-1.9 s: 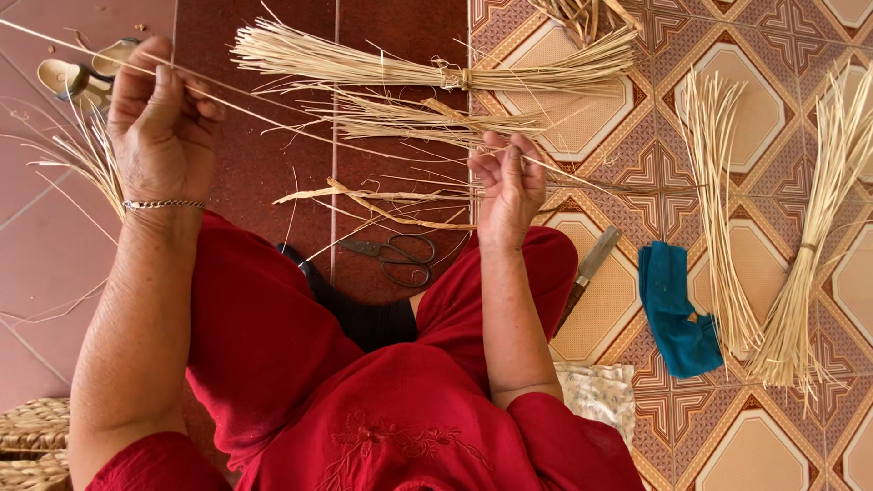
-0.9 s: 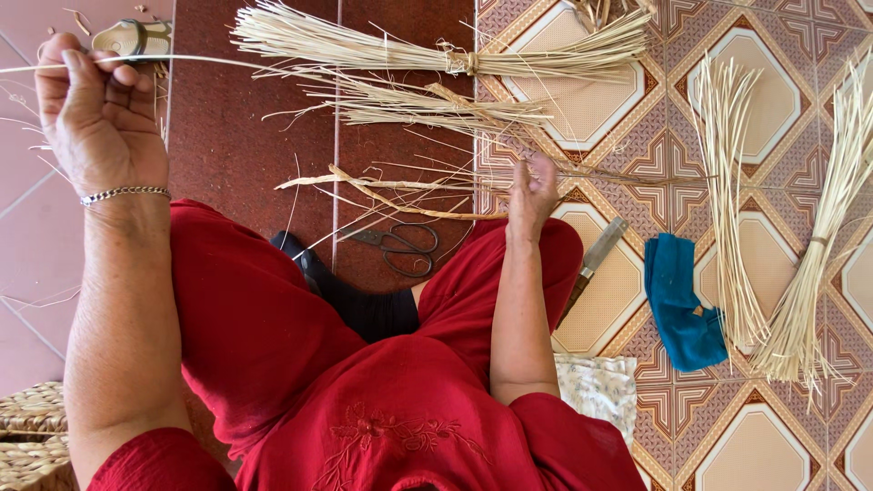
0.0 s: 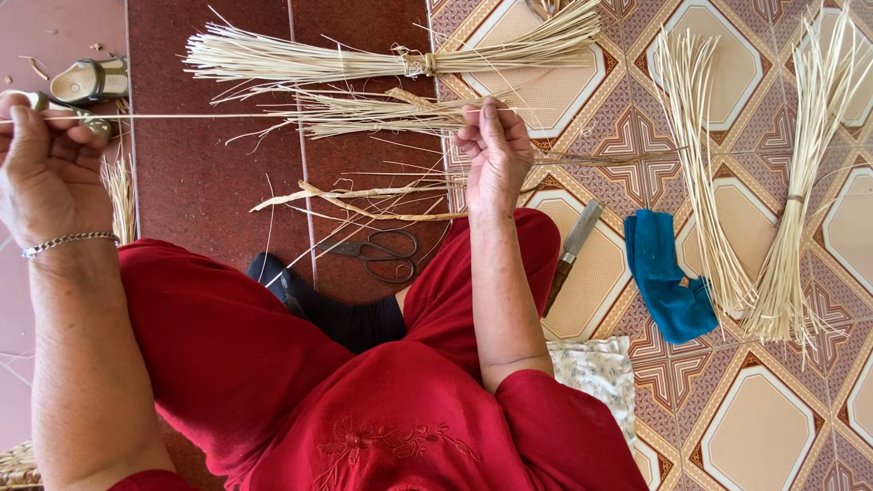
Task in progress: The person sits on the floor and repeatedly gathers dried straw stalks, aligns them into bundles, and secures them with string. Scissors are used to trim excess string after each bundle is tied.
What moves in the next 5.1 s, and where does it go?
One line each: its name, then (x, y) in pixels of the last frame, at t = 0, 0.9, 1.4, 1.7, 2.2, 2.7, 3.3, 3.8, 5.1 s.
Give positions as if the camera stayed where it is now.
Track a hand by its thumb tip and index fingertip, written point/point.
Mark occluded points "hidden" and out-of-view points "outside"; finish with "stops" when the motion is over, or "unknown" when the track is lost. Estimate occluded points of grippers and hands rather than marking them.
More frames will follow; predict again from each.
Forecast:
long thin pale straw strand: (232, 116) (190, 110) (188, 97) (254, 121) hidden hidden hidden hidden hidden
left hand: (31, 129)/(40, 124) (16, 115)/(24, 111) (102, 83)/(105, 81) (169, 131)/(172, 137) (158, 204)/(175, 199) (332, 254)/(339, 220) (255, 222)/(255, 209) (257, 214)/(256, 202) (238, 228)/(241, 219)
right hand: (490, 112)/(487, 105) (541, 123)/(531, 138) (370, 167)/(355, 149) (396, 129)/(369, 116) (372, 145)/(347, 120) (486, 156)/(476, 144) (673, 188)/(668, 189) (696, 183)/(697, 182) (622, 180)/(631, 173)

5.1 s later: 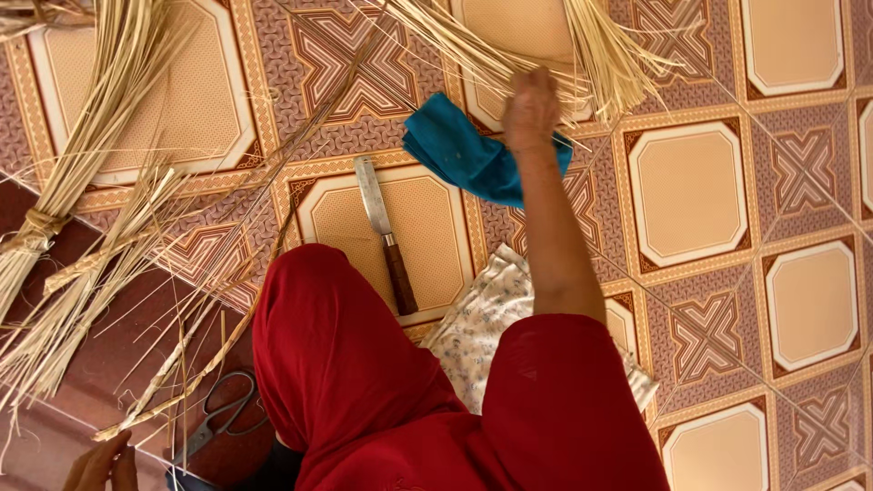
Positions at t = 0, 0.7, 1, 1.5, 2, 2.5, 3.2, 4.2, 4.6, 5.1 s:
bunch of wide tan husk strips: (180, 361) (180, 361) (180, 361) (180, 361) (180, 361) (227, 274) (241, 250) (162, 273) (47, 254) outside
left hand: (129, 437)/(126, 427) (135, 357)/(129, 346) (148, 353)/(138, 340) (160, 321)/(153, 308) (249, 242)/(234, 225) (253, 253)/(252, 241) (265, 234)/(260, 223) (159, 277)/(159, 253) (43, 268)/(23, 262) outside
right hand: (512, 100)/(514, 87) (250, 118)/(246, 114) (256, 137)/(244, 125) (276, 132)/(273, 130) (321, 95)/(312, 89) (317, 103)/(309, 96) (325, 159)/(320, 149) (289, 208)/(297, 197) (330, 179)/(334, 174) (349, 213)/(355, 180)

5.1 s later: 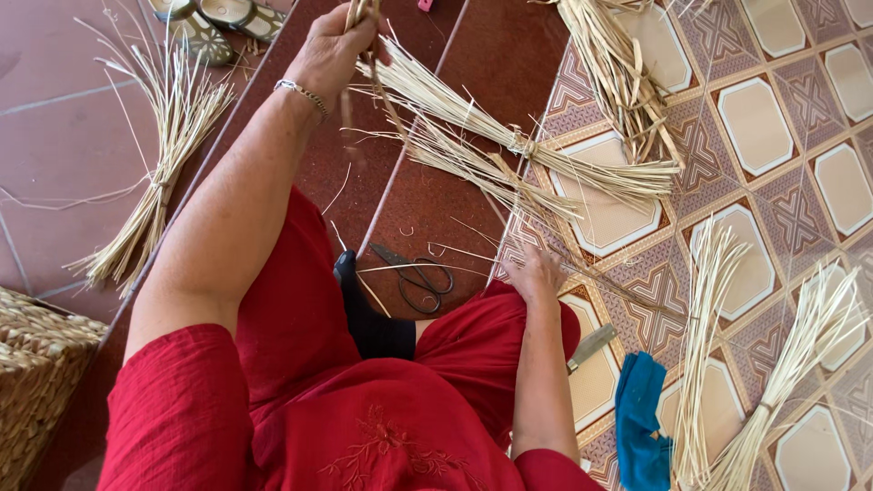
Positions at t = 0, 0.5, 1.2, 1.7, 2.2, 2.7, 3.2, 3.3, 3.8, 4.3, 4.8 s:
bunch of wide tan husk strips: (360, 19) (434, 81) (426, 100) (453, 120) (454, 132) (433, 126) (471, 23) (501, 5) hidden hidden hidden
left hand: (371, 19)/(387, 37) (450, 80)/(462, 84) (444, 48)/(462, 52) (419, 29)/(448, 40) unknown
right hand: (504, 263)/(524, 251) (464, 133)/(458, 126) (414, 173)/(414, 169) (456, 206)/(448, 209) (444, 215)/(436, 219) (422, 211)/(414, 203) (437, 213)/(440, 199) (439, 212)/(438, 203) (439, 213)/(440, 211) (521, 182)/(523, 174) (618, 190)/(610, 173)

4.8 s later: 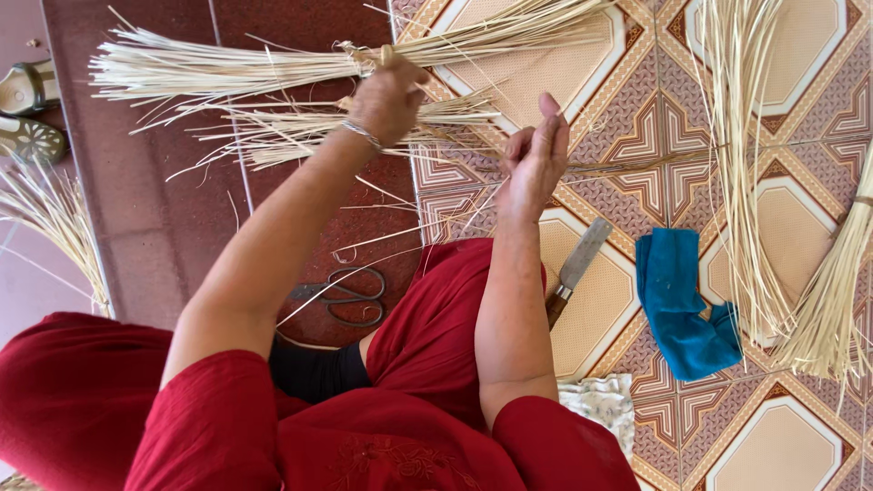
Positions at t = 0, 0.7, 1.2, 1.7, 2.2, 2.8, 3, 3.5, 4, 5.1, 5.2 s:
small bunch of thin pale straws: hidden (480, 137) (438, 109) (478, 86) (521, 88) (406, 130) (375, 141) (455, 94) (531, 118) (612, 134) (617, 136)
left hand: (416, 94)/(423, 86) (445, 71)/(458, 79) (455, 63)/(463, 40) (412, 169)/(417, 167) (337, 212)/(345, 206) (281, 189)/(299, 191) (281, 193)/(299, 193) (207, 191)/(222, 188) (122, 177)/(135, 170) (326, 174)/(324, 173) (306, 155)/(305, 154)
right hand: (551, 119)/(539, 99) (535, 115)/(528, 96) (443, 115)/(435, 104) (465, 98)/(461, 107) (534, 84)/(527, 89) (433, 117)/(431, 115) (372, 172)/(384, 160) (444, 115)/(448, 121) (509, 121)/(508, 127) (658, 117)/(640, 114) (662, 118)/(647, 114)

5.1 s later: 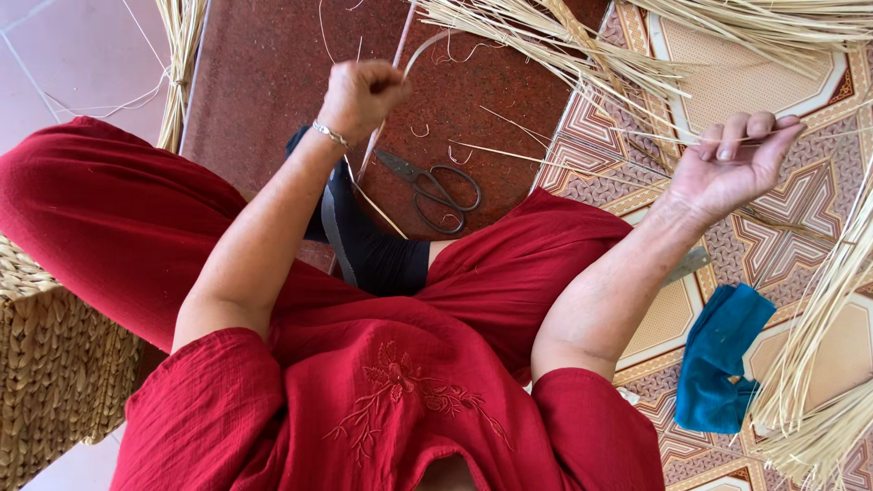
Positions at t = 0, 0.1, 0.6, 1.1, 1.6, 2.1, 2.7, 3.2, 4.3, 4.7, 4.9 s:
small bunch of thin pale straws: (737, 140) (740, 143) (604, 97) (556, 76) (668, 65) (567, 75) (498, 90) (488, 56) (434, 45) (434, 31) (457, 73)
left hand: (406, 88)/(404, 87) (392, 60)/(391, 58) (391, 44)/(394, 27) (509, 120)/(512, 112) (475, 113)/(471, 116) (467, 105)/(465, 109) (486, 87)/(486, 84) (489, 70)/(488, 74) (441, 15)/(434, 10) (441, 66)/(442, 65) (457, 127)/(457, 125)
right hand: (802, 136)/(783, 126) (804, 139)/(790, 129) (675, 59)/(666, 49) (594, 50)/(586, 49) (644, 72)/(621, 61) (543, 90)/(529, 79) (513, 78)/(491, 61) (508, 69)/(485, 56) (461, 152)/(468, 127) (471, 128)/(472, 122) (483, 113)/(480, 110)

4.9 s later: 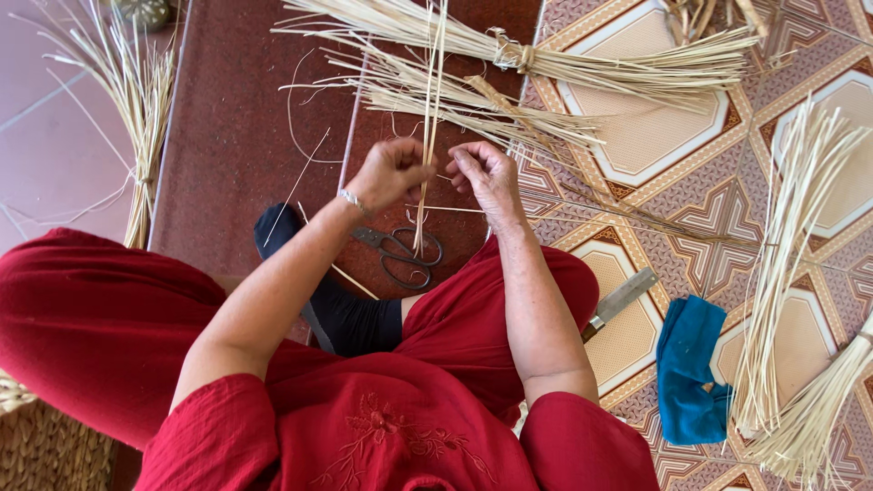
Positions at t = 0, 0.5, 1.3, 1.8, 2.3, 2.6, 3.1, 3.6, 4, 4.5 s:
small bunch of thin pale straws: (431, 123) (452, 174) (464, 163) (424, 165) (335, 128) (333, 127) (318, 136) (358, 124) (407, 152) (397, 148)
left hand: (434, 169)/(434, 167) (431, 221)/(432, 211) (430, 230)/(430, 226) (415, 207)/(419, 209) (347, 176)/(353, 173) (340, 179)/(345, 176) (332, 184)/(333, 176) (360, 185)/(363, 177) (398, 194)/(405, 188) (392, 178)/(400, 170)
right hand: (456, 155)/(454, 154) (462, 151)/(460, 140) (488, 138)/(486, 137) (528, 123)/(524, 126) (720, 124)/(729, 113) (711, 194)/(715, 185) (655, 166)/(663, 158) (669, 177)/(685, 179) (631, 271)/(636, 280) (563, 313)/(590, 315)

